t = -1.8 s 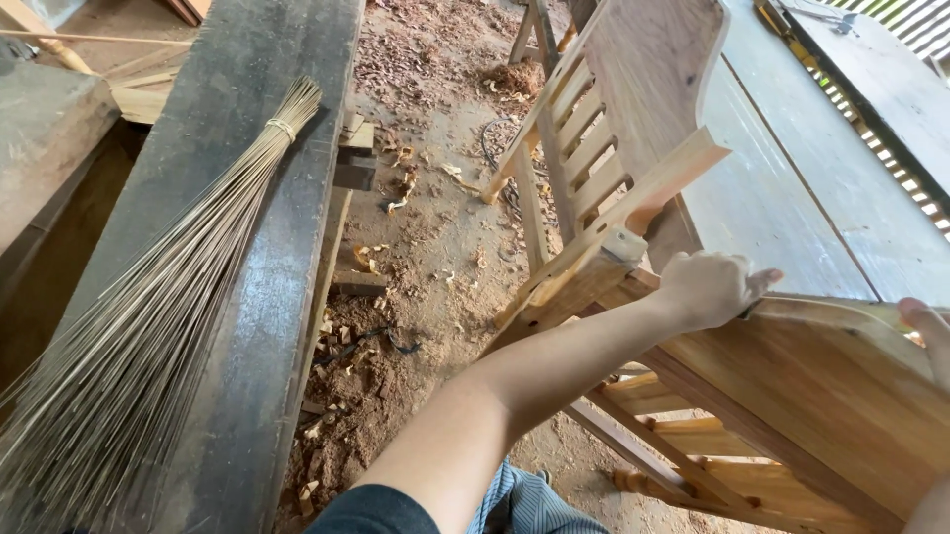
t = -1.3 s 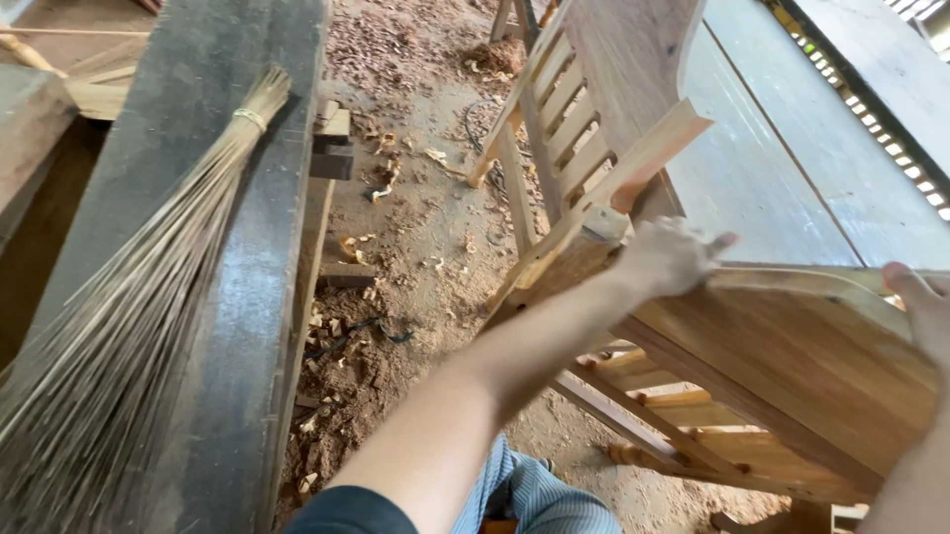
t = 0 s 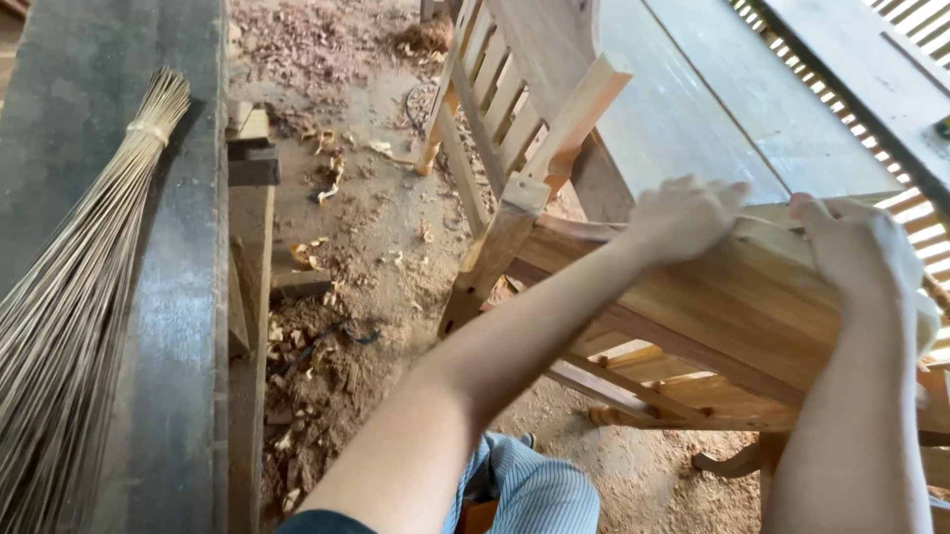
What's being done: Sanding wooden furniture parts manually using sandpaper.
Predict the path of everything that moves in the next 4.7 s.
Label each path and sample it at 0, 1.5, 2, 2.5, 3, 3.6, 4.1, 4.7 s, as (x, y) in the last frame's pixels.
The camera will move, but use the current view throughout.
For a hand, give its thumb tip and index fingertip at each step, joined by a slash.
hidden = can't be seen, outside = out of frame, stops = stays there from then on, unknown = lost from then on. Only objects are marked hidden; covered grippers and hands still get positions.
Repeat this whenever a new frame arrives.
small folded gray sandpaper piece: hidden (692, 232) (687, 229) (682, 225) (677, 222) (702, 230) (728, 237) (747, 237)
left hand: (738, 191)/(733, 191) (709, 210)/(684, 231) (769, 226)/(742, 240) (785, 222)/(754, 244) (785, 225)/(755, 246) (808, 224)/(768, 243) (726, 276)/(725, 208) (704, 234)/(746, 202)
right hand: (799, 198)/(799, 234) (833, 225)/(843, 198) (849, 232)/(885, 199) (838, 234)/(878, 201) (839, 234)/(878, 202) (844, 229)/(874, 200) (865, 226)/(892, 188) (848, 223)/(880, 194)

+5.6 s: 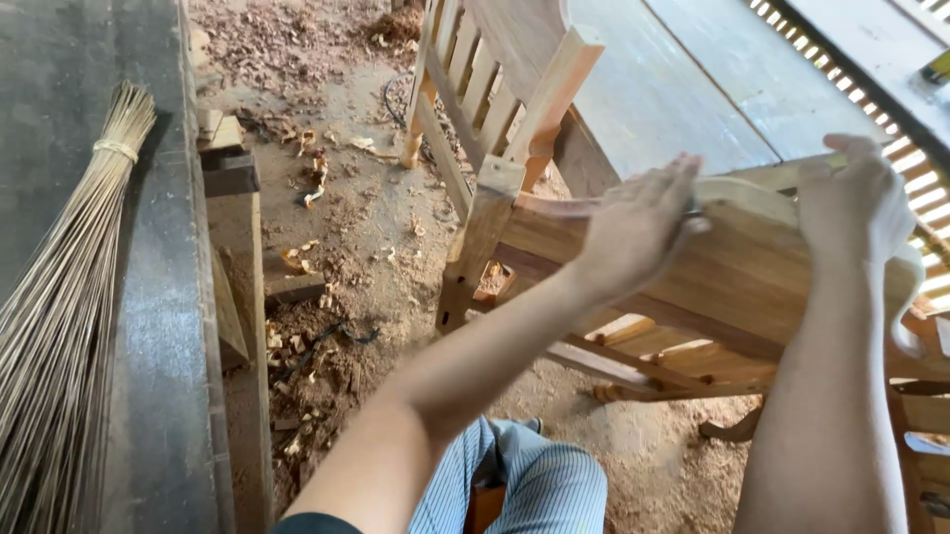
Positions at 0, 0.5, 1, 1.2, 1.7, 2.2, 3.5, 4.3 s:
small folded gray sandpaper piece: (689, 205) (690, 207) (722, 202) (723, 187) (736, 185) (724, 179) (665, 210) (650, 202)
left hand: (694, 212)/(694, 158) (691, 206)/(707, 159) (712, 214)/(741, 165) (759, 214)/(757, 171) (778, 226)/(783, 185) (758, 210)/(783, 184) (674, 220)/(695, 171) (695, 212)/(701, 157)
right hand: (824, 176)/(836, 150) (826, 171)/(827, 158) (826, 176)/(828, 159) (828, 177)/(825, 161) (830, 181)/(825, 169) (813, 175)/(810, 166) stops

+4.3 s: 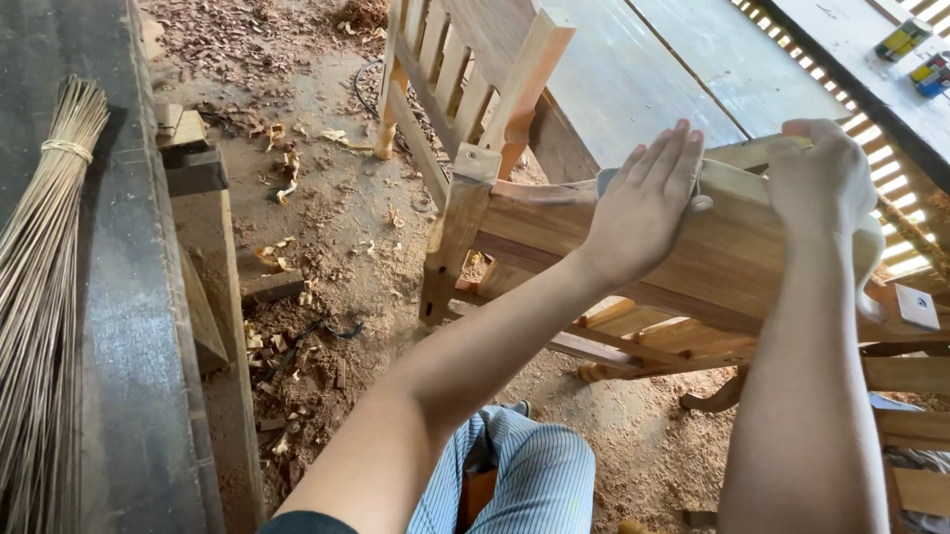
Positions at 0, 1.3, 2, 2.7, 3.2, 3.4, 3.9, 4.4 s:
small folded gray sandpaper piece: (631, 181) (562, 181) (639, 146) (523, 168) (527, 179) (534, 165) (540, 156) (529, 168)
left hand: (675, 189)/(680, 133) (567, 219)/(577, 183) (638, 184)/(643, 141) (516, 212)/(532, 165) (523, 212)/(536, 184) (531, 199)/(543, 169) (531, 174)/(546, 159) (537, 207)/(517, 154)
right hand: (786, 149)/(790, 135) (792, 146)/(805, 127) (792, 143)/(793, 131) (805, 138)/(812, 124) (804, 141)/(808, 126) (806, 138)/(812, 123) (810, 139)/(812, 122) (821, 129)/(814, 119)

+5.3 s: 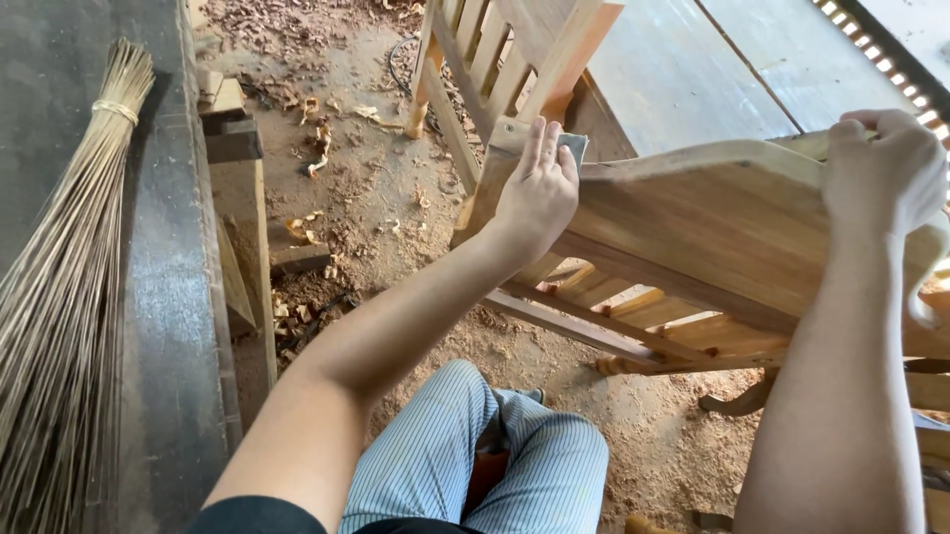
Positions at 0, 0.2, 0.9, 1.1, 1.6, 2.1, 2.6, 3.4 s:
small folded gray sandpaper piece: (568, 150) (577, 173) (629, 159) (626, 175) (626, 166) (625, 155) hidden hidden
left hand: (555, 177)/(559, 148) (559, 186)/(565, 159) (609, 185)/(624, 160) (595, 190)/(610, 154) (614, 206)/(631, 156) (628, 179)/(624, 139) (662, 185)/(690, 145) (640, 194)/(666, 158)
right hand: (861, 138)/(852, 128) (860, 137)/(853, 129) (875, 120)/(869, 120) (878, 124)/(872, 120) (877, 130)/(873, 117) (879, 122)/(873, 118) (879, 131)/(875, 128) (891, 137)/(887, 132)

